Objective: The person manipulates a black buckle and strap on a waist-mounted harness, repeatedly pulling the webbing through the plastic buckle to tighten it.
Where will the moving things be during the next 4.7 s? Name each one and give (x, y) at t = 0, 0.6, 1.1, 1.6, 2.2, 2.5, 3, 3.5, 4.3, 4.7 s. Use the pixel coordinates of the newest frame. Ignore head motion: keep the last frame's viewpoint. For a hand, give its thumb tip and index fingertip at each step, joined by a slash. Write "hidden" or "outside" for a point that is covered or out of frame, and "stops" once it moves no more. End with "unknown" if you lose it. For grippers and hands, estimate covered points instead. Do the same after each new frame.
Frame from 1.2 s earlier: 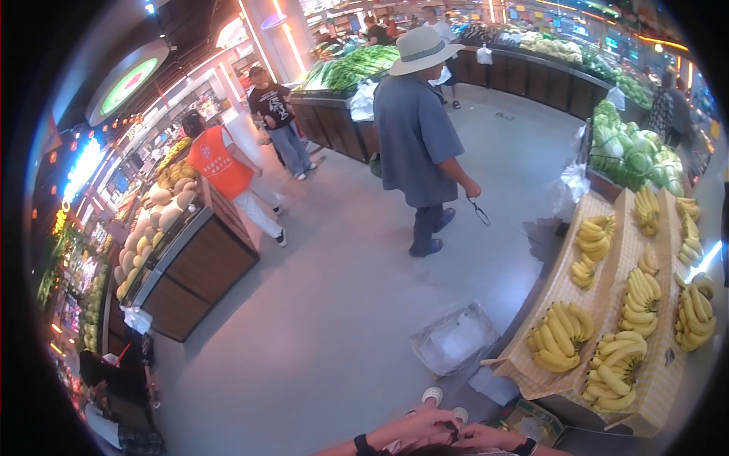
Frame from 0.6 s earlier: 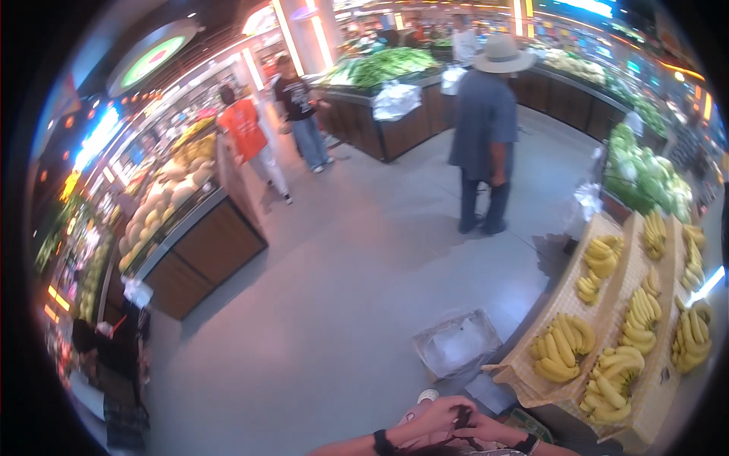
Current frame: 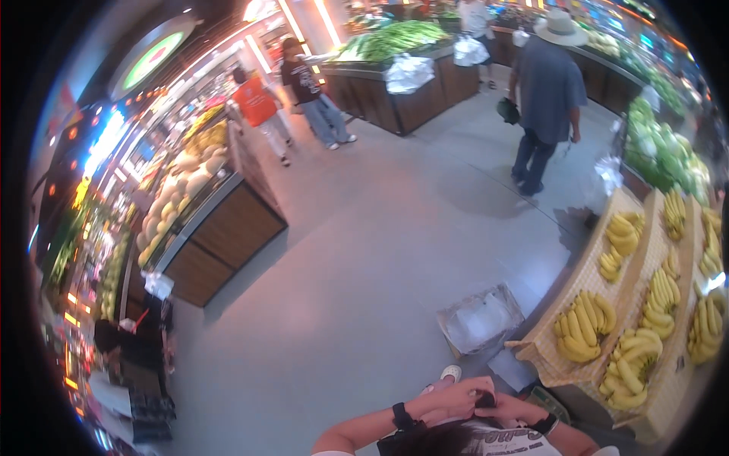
left hand: (482, 398)/(490, 399) (466, 388)/(470, 387) (477, 372)/(478, 372) (469, 378)/(476, 374) (448, 354)/(462, 352) (446, 344)/(451, 344) (459, 326)/(456, 336) (468, 324)/(467, 334) (462, 318)/(464, 325) (478, 315)/(477, 320)
right hand: (476, 414)/(471, 408) (466, 395)/(474, 403) (456, 394)/(463, 403) (465, 384)/(466, 392) (446, 366)/(449, 371) (436, 358)/(438, 362) (484, 346)/(479, 345) (479, 359)/(481, 351) (494, 348)/(492, 339) (490, 351)/(492, 347)

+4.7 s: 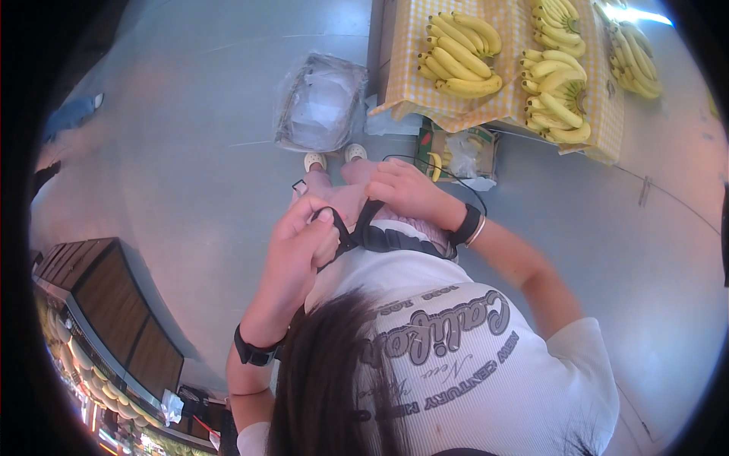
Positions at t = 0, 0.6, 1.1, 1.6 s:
left hand: (328, 212)/(334, 221) (325, 204)/(336, 202) (345, 216)/(348, 215) (340, 205)/(347, 208)
right hand: (379, 199)/(377, 193) (354, 221)/(360, 239) (344, 247)/(338, 226) (358, 240)/(357, 239)

